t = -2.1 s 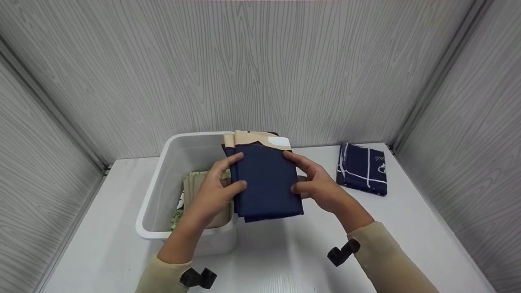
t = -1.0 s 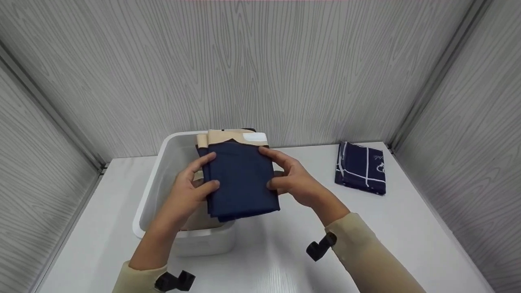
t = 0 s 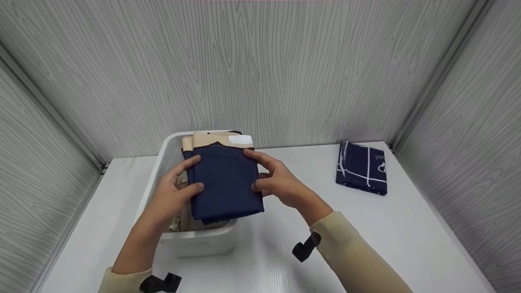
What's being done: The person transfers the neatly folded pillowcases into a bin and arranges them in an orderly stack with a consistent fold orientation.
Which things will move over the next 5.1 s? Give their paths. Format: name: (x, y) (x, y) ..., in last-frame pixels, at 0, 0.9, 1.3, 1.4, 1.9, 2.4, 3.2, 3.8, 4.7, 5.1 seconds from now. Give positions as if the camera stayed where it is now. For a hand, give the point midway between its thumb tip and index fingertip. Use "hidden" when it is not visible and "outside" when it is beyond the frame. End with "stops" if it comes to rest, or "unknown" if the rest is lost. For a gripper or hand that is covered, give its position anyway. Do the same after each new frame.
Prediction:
navy and beige folded pillowcase: (223, 177) (213, 180) (210, 179) (209, 179) (209, 180) (207, 182) (203, 183) (199, 181) stops
left hand: (198, 167) (189, 171) (187, 169) (185, 169) (186, 172) (185, 173) (183, 173) (179, 172) stops
right hand: (245, 166) (235, 170) (231, 170) (230, 171) (228, 173) (226, 175) (220, 175) (216, 172) stops

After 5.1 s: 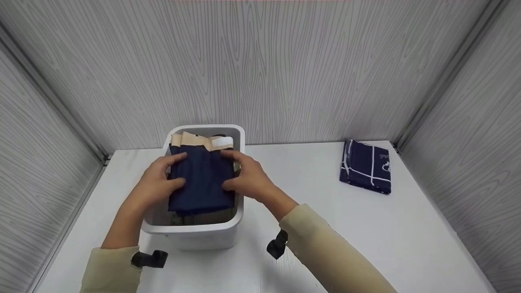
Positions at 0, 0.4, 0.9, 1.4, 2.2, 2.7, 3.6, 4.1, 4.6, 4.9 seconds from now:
navy and beige folded pillowcase: (201, 173) (201, 173) (201, 173) (203, 172) (202, 172) (201, 173) (214, 197) stops
left hand: (181, 163) (181, 163) (182, 163) (183, 162) (182, 162) (182, 162) (177, 159) (192, 162) (240, 172) (275, 186)
right hand: (220, 165) (221, 165) (220, 165) (221, 164) (220, 164) (221, 164) (231, 163) (248, 162) (280, 169) (303, 176)

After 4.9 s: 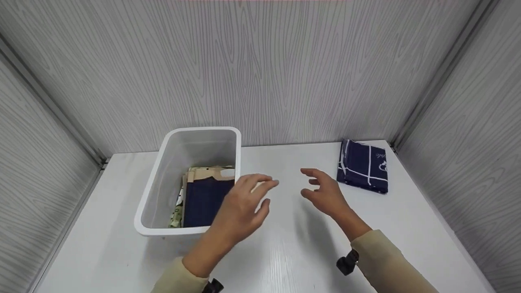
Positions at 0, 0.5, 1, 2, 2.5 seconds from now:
left hand: (269, 187) (305, 199) (325, 195) (345, 190) (351, 188)
right hand: (299, 176) (331, 184) (350, 186) (360, 186) (362, 184)

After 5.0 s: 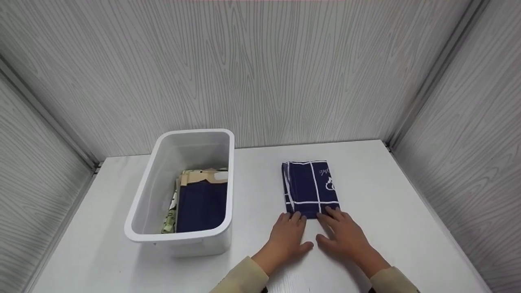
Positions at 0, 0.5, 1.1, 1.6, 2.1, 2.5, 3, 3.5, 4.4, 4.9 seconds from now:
navy folded pillowcase with white grid lines: (310, 189) (305, 192) (301, 195) (300, 196) (302, 196) (302, 196) (301, 198) (301, 199) stops
left hand: (304, 225) (299, 229) (295, 233) (295, 231) (283, 201) (271, 194) (270, 193) (269, 192) stops
right hand: (315, 219) (310, 223) (307, 226) (307, 226) (323, 195) (330, 191) (333, 188) (333, 188) (332, 188) (325, 197)

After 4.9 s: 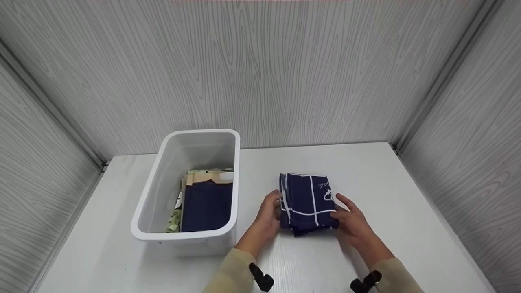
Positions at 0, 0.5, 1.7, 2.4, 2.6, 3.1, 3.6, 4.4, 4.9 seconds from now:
left hand: (276, 190) (277, 189) (280, 184) (282, 187) (284, 188) (288, 193) (289, 195) (294, 189) (297, 187)

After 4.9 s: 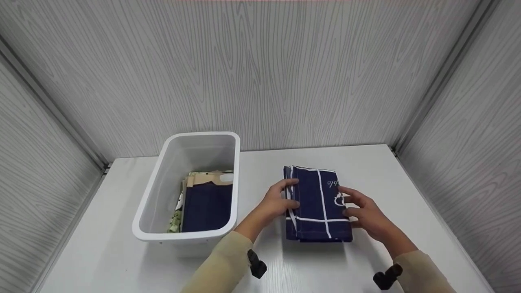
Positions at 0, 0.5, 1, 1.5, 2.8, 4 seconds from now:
navy folded pillowcase with white grid lines: (317, 203) (318, 203) (319, 203) (322, 201) (312, 191) (295, 186)
left hand: (296, 188) (296, 187) (298, 187) (301, 184) (290, 176) (272, 170)
right hand: (337, 196) (338, 194) (340, 194) (342, 192) (333, 183) (317, 176)

